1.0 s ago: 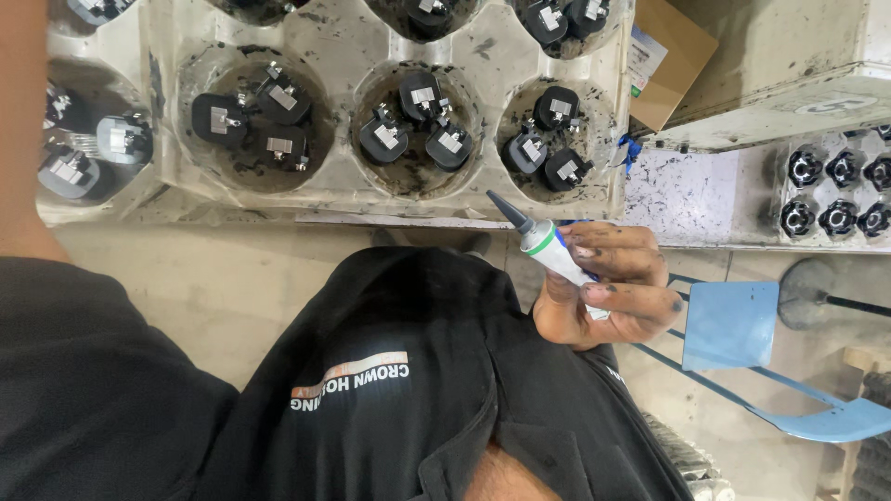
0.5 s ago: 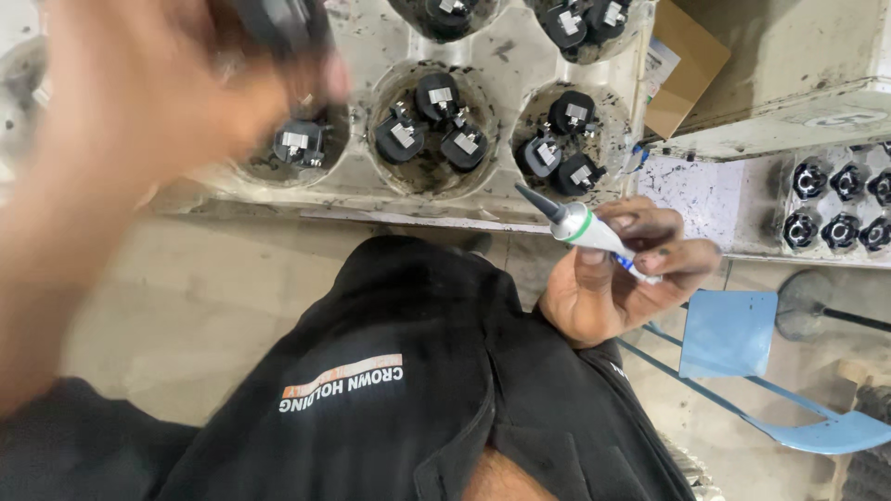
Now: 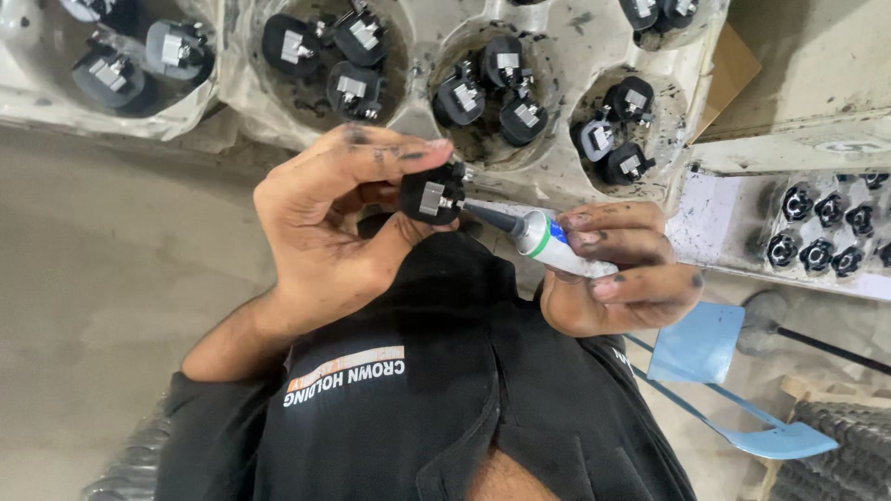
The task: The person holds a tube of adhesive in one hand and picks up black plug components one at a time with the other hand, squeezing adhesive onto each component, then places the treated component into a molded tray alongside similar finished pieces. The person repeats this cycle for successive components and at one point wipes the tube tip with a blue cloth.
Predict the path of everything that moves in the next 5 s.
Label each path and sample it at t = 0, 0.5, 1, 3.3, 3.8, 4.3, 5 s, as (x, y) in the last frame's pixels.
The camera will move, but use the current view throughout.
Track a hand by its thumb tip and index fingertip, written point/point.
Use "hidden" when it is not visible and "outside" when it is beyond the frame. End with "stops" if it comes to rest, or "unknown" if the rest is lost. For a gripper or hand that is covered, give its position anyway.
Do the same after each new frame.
white adhesive tube with dark nozzle: (548, 242) (530, 248) (522, 255) (580, 260) (585, 251) (607, 224) (509, 254)
black plug component: hidden hidden hidden hidden hidden outside (392, 197)
left hand: (438, 203)/(417, 165) (422, 208)/(425, 159) (416, 210)/(416, 161) unknown
right hand: (556, 257)/(614, 273) (511, 296)/(574, 293) (503, 307)/(559, 303) (570, 274)/(620, 304) (583, 265)/(626, 295) (599, 227)/(644, 270) (497, 282)/(550, 291)

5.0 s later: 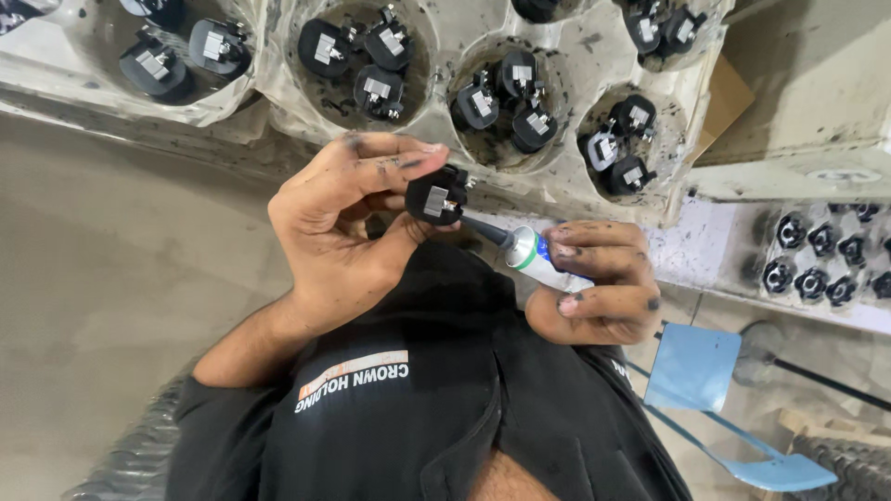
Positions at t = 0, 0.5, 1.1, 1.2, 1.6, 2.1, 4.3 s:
white adhesive tube with dark nozzle: (536, 257) (526, 262) (525, 266) (525, 266) (560, 279) (539, 254) (719, 284)
black plug component: (437, 198) (444, 205) (440, 201) (439, 201) (456, 223) (462, 220) hidden
left hand: (443, 208)/(425, 172) (433, 222)/(435, 168) (433, 223)/(423, 175) (436, 220)/(425, 172) (447, 255)/(450, 187) (443, 246)/(454, 196) (641, 141)/(678, 101)
right hand: (523, 284)/(574, 292) (511, 302)/(564, 302) (507, 308)/(557, 307) (505, 305)/(557, 307) (554, 272)/(592, 309) (548, 253)/(572, 295) (723, 285)/(729, 322)

